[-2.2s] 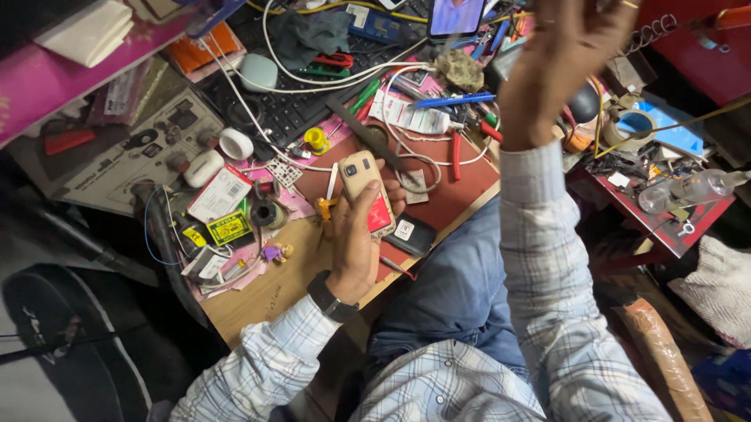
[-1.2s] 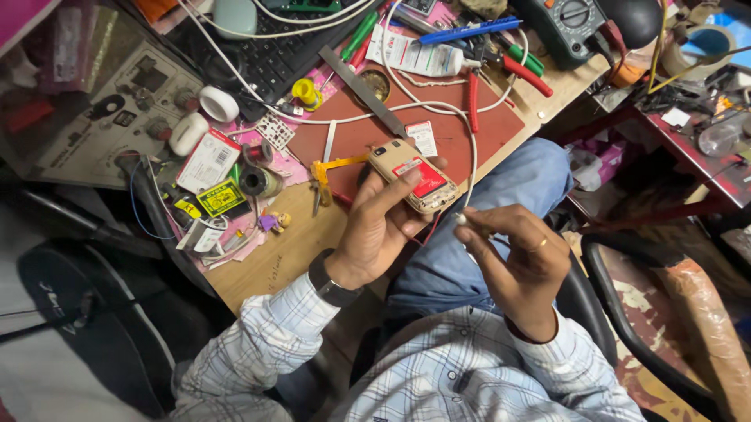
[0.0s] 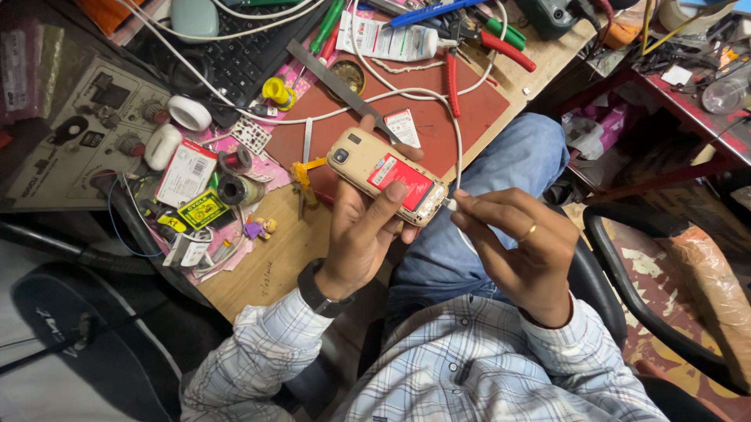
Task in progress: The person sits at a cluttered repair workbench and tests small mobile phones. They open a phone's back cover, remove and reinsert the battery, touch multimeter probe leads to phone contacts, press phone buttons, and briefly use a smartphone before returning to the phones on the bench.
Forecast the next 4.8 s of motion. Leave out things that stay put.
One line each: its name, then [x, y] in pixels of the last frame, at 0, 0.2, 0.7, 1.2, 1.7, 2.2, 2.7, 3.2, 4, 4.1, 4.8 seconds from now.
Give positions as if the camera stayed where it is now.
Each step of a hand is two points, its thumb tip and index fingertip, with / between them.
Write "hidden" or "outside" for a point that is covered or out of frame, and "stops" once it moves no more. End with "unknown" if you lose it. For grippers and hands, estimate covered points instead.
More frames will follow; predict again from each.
gold and black keypad phone: [386, 176] [386, 178] [384, 188] [386, 182] [422, 162] [357, 122] [304, 110] [315, 106] [326, 104] [325, 101] [308, 88]
red phone battery: [400, 183] [402, 186] [403, 198] [407, 191] hidden hidden hidden hidden hidden hidden hidden
white charging cable: [458, 147] [460, 149] [463, 151] [462, 149] [461, 154] [458, 173] [453, 194] [464, 241] [373, 230] [372, 232] [369, 223]
red multimeter probe lead: [392, 232] [392, 232] [392, 232] [392, 232] [392, 232] [392, 232] [392, 232] [581, 349] [556, 122] [551, 118] hidden
left hand: [392, 187]/[367, 121] [395, 191]/[363, 119] [396, 210]/[359, 124] [401, 199]/[378, 129] [415, 183]/[408, 141] [343, 138]/[350, 120] [297, 138]/[290, 112] [294, 139]/[318, 111] [318, 124]/[317, 96] [317, 123]/[315, 94] [299, 108]/[286, 86]
right hand: [458, 215]/[464, 196] [460, 217]/[461, 196] [460, 220]/[462, 198] [456, 220]/[460, 193] [452, 218]/[451, 183] [491, 176]/[490, 161] [419, 247]/[416, 233] [574, 254]/[574, 250] [672, 60]/[681, 67] [647, 76]/[661, 75] [421, 181]/[401, 161]

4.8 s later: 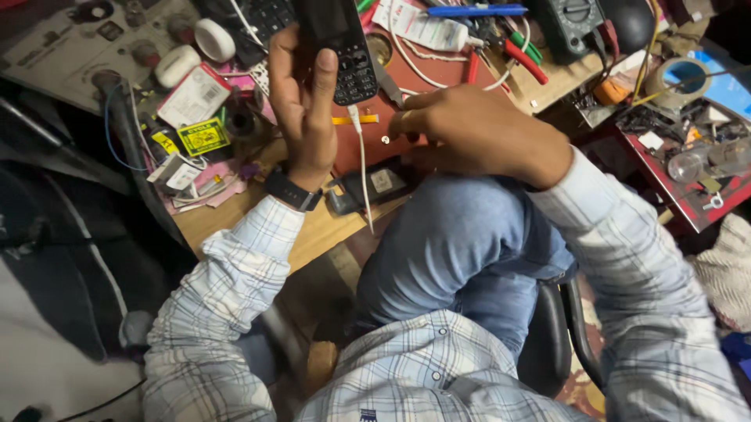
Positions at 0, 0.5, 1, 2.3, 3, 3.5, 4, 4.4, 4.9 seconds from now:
gold and black keypad phone: [340, 42] [286, 28] [305, 26] [387, 25] outside [375, 8] [376, 15] stops
white charging cable: [365, 188] [360, 181] [380, 168] [389, 161] [409, 144] [408, 147] stops
black phone back cover: [373, 185] [386, 55] outside stops
left hand: [328, 57]/[319, 35] [280, 50]/[258, 23] [299, 42]/[265, 24] [374, 40]/[374, 23] [346, 33]/[339, 3] [359, 42]/[357, 23] [365, 48]/[362, 27] stops
right hand: [422, 161]/[407, 138] [434, 59]/[434, 31] [458, 140]/[467, 134] [440, 96]/[448, 76] [375, 29]/[371, 7] [391, 40]/[385, 17] [394, 41]/[385, 22] stops

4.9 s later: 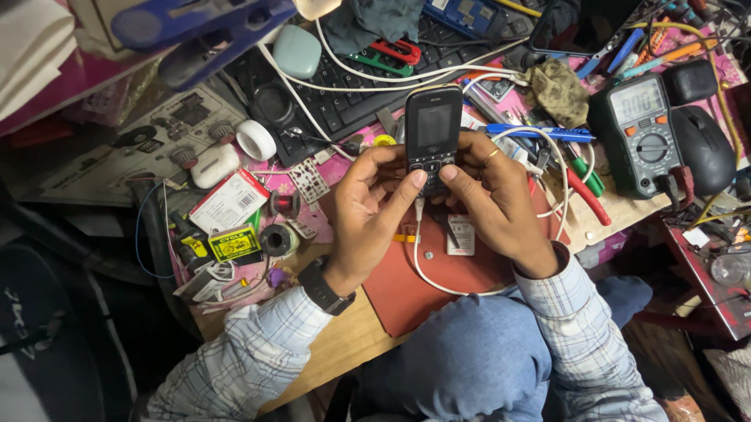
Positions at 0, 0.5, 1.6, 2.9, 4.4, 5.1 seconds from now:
gold and black keypad phone: [432, 141] [425, 140] [416, 158] [414, 159] [424, 178] [428, 184]
white charging cable: [448, 290] [446, 291] [436, 291] [441, 290] [427, 300] [427, 302]
left hand: [418, 178]/[414, 153] [409, 173]/[409, 140] [404, 174]/[403, 122] [434, 196]/[392, 126] [402, 182]/[447, 174] [403, 190]/[449, 181]
right hand: [447, 170]/[440, 146] [439, 172]/[435, 142] [423, 200]/[427, 180] [444, 191]/[446, 179] [444, 196]/[453, 171] [444, 195]/[442, 186]

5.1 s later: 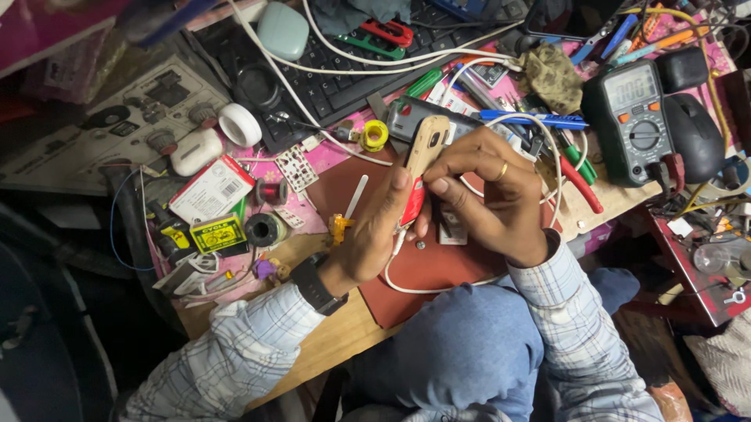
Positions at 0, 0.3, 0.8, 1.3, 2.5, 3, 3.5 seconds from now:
red phone battery: [413, 202] [412, 204] [410, 201] [454, 177] [499, 221] [474, 276] [459, 232]
white charging cable: [419, 291] [416, 292] [417, 292] [420, 292] [521, 283] stops
left hand: [395, 176]/[441, 167] [397, 178]/[440, 169] [382, 175]/[427, 202] [384, 161]/[436, 170] [458, 234]/[473, 194] [457, 269]/[487, 261] [459, 246]/[459, 232]
right hand: [436, 181]/[434, 172] [435, 181]/[436, 173] [441, 181]/[437, 164] [478, 168]/[493, 157] [508, 211]/[497, 208] [583, 246]/[580, 232] [595, 211]/[603, 199]

